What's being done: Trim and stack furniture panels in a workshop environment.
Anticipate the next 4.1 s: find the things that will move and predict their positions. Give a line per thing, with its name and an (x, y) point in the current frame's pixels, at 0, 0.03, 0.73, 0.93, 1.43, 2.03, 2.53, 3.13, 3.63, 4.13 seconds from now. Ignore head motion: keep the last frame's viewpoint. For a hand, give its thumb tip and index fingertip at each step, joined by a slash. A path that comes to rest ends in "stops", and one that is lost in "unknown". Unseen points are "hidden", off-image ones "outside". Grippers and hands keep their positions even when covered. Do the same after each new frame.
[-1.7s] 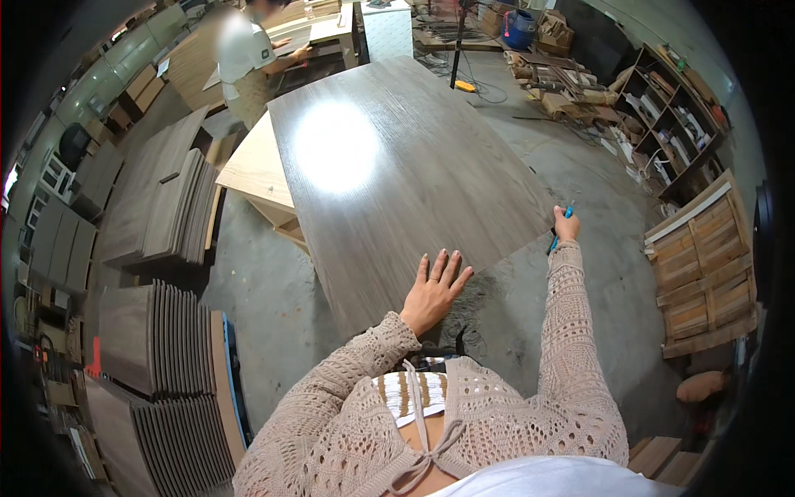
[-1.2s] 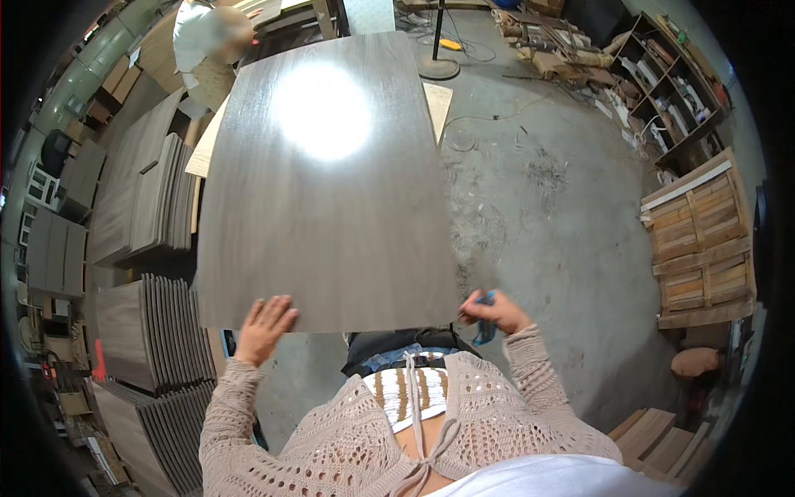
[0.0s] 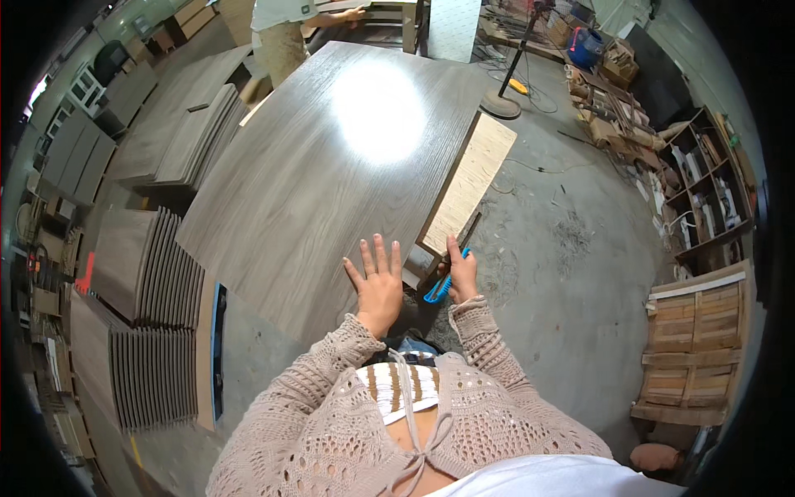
large grey wood-grain panel: (338, 180) (337, 180) (340, 176) (334, 175) (319, 171) (297, 188) (294, 180) (303, 164) (354, 177) (322, 183)
blue utility knife: (452, 267) (451, 268) (421, 264) (414, 254) (426, 266) (461, 334) (499, 157) (503, 162) (566, 288) (552, 315)
light wooden work table: (467, 184) (466, 185) (462, 183) (453, 182) (452, 192) (434, 227) (414, 241) stops
left hand: (391, 279)/(393, 244) (392, 279)/(394, 244) (383, 276)/(388, 240) (378, 275)/(384, 238) (320, 301)/(332, 271) (253, 323)/(274, 306) (244, 312)/(238, 284) (186, 226)/(184, 239) (225, 173)/(215, 182) (183, 228)/(187, 218)
right hand: (447, 235)/(450, 248) (447, 237)/(449, 250) (446, 250)/(433, 242) (442, 242)/(431, 230) (442, 249)/(434, 240) (468, 299)/(460, 295) (489, 157)/(499, 159) (495, 166)/(507, 168) (556, 280)/(563, 289) (560, 292)/(559, 286)

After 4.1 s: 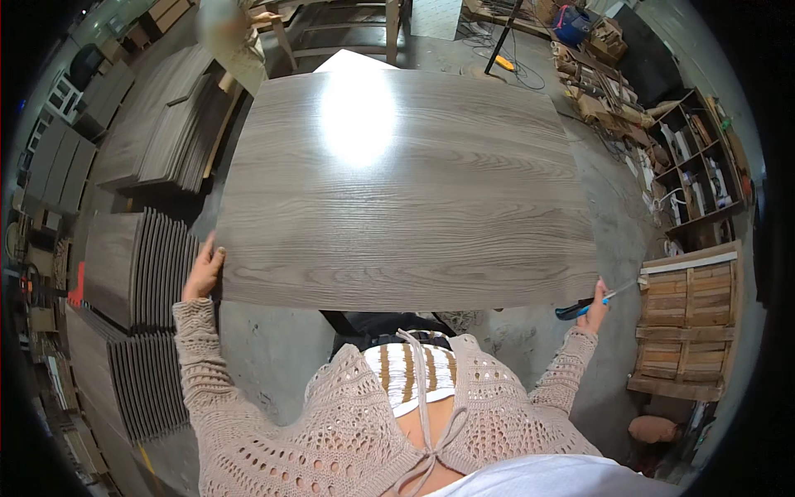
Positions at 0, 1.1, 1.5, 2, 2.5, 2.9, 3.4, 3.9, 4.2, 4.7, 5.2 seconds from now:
large grey wood-grain panel: (404, 193) (338, 35) (356, 51) (381, 119) (413, 159) (412, 179) (382, 133) (357, 143) (356, 147) (356, 153) (355, 156)
blue utility knife: (594, 303) (700, 108) (621, 138) (639, 203) (595, 269) (575, 265) (471, 258) (429, 225) (428, 228) (443, 229) (435, 231)
left hand: (218, 249)/(218, 235) (80, 50)/(87, 46) (152, 67)/(175, 65) (236, 57)/(241, 69) (288, 76)/(281, 89) (292, 54)/(285, 44) (361, 127)/(358, 108) (359, 101)/(353, 86) unknown

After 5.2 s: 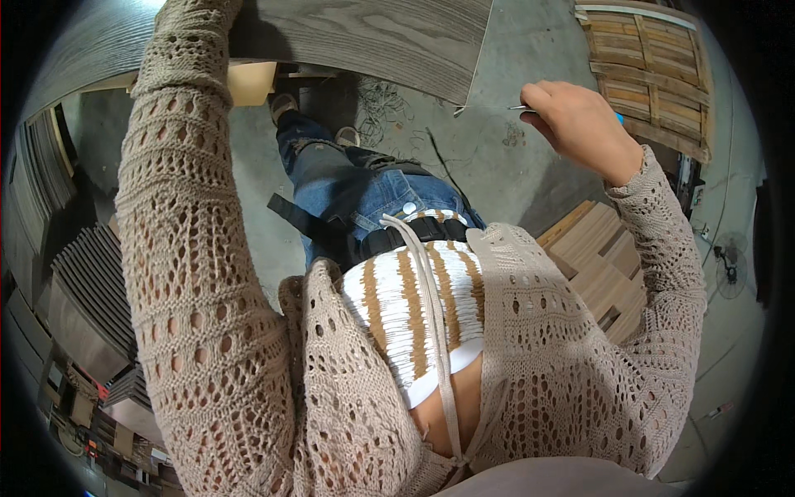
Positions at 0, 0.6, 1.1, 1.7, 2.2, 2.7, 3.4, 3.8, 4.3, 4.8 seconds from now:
large grey wood-grain panel: (282, 20) (282, 28) (283, 21) (285, 13) outside outside outside outside outside outside
blue utility knife: (534, 109) (533, 113) (527, 114) (486, 134) (462, 160) (477, 190) (509, 170) (506, 193) (510, 232) (508, 167)
right hand: (531, 114)/(542, 107) (526, 117)/(537, 111) (522, 115)/(530, 110) (478, 126)/(482, 125) (453, 171)/(469, 146) (468, 200)/(482, 183) (500, 172)/(510, 157) (499, 199)/(508, 180) (496, 240)/(514, 220) (497, 183)/(511, 161)

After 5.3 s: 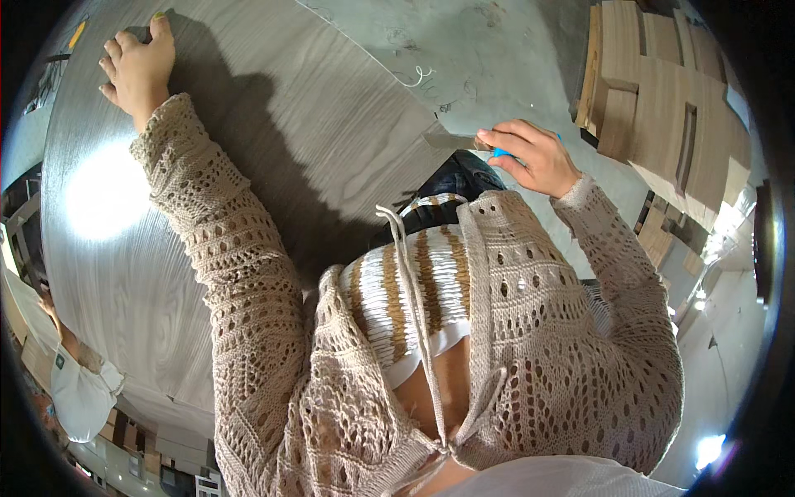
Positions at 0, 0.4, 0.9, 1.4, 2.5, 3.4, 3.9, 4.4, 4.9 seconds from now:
large grey wood-grain panel: (205, 155) (206, 168) (172, 187) (133, 197) (122, 184) (117, 145) (156, 160) (156, 160) (146, 152)
blue utility knife: (492, 148) (447, 93) outside hidden hidden outside (422, 61) (484, 5) outside
left hand: (161, 14)/(116, 29) (153, 28)/(127, 25) (137, 49)/(123, 39) (120, 46)/(110, 30) (199, 182)/(165, 180) (158, 241)/(133, 231) (379, 75)/(309, 18) (369, 54)/(349, 7) (374, 58)/(359, 5)
right hand: (491, 163)/(480, 137) (451, 106)/(432, 78) (326, 5)/outside unknown

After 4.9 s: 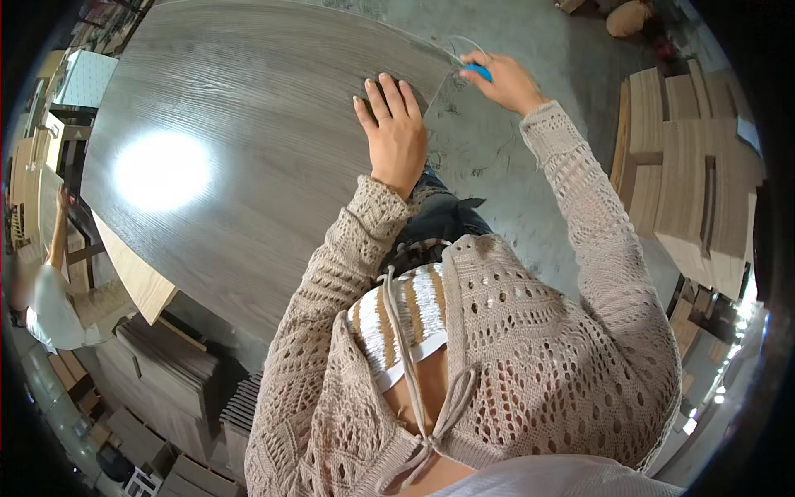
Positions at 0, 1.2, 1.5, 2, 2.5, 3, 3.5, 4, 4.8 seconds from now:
large grey wood-grain panel: (246, 143) (259, 191) (264, 193) (266, 170) (275, 158) (240, 160) (231, 149) (239, 144) (211, 148)
blue utility knife: (470, 68) (321, 18) (290, 28) (473, 43) (470, 60) (411, 209) (375, 102) (395, 59) outside
left hand: (410, 119)/(402, 83) (431, 205)/(433, 169) (437, 206)/(437, 173) (315, 301)/(297, 290) (329, 267)/(312, 255) (202, 287)/(187, 269) (348, 117)/(297, 96) (379, 121)/(353, 86) (361, 235)/(328, 204)
right hand: (468, 71)/(469, 60) (295, 29)/(300, 21) (266, 29)/(272, 19) (449, 17)/(454, 26) (443, 66)/(451, 70) (404, 228)/(399, 206) (379, 113)/(379, 97) (395, 65)/(399, 59) outside

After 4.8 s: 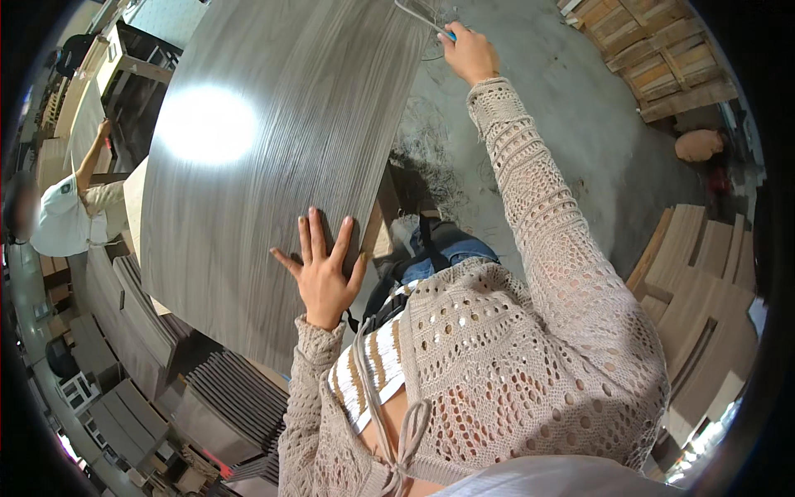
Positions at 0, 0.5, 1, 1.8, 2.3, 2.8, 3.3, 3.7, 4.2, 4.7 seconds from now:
large grey wood-grain panel: (273, 143) (269, 154) (260, 172) (283, 182) (306, 192) (315, 166) (322, 166) (318, 165) (309, 173) (283, 194)
blue utility knife: (445, 32) (477, 25) outside (501, 101) (539, 194) (533, 213) (536, 208) (535, 202) (499, 135) (394, 41)
left hand: (364, 257)/(347, 222) (349, 293)/(334, 263) (359, 279)/(329, 252) (266, 320)/(244, 305) (421, 242)/(392, 180) (445, 196)/(451, 155) (445, 214)/(465, 176) (440, 214)/(461, 176) (437, 224)/(459, 193) (429, 279)/(444, 246)
right hand: (441, 37)/(446, 32) (477, 38)/(479, 27) outside (483, 107)/(491, 110) (527, 200)/(539, 182) (531, 217)/(535, 204) (528, 208)/(532, 197) (529, 205)/(532, 188) (492, 142)/(492, 124) (386, 48)/(388, 39)

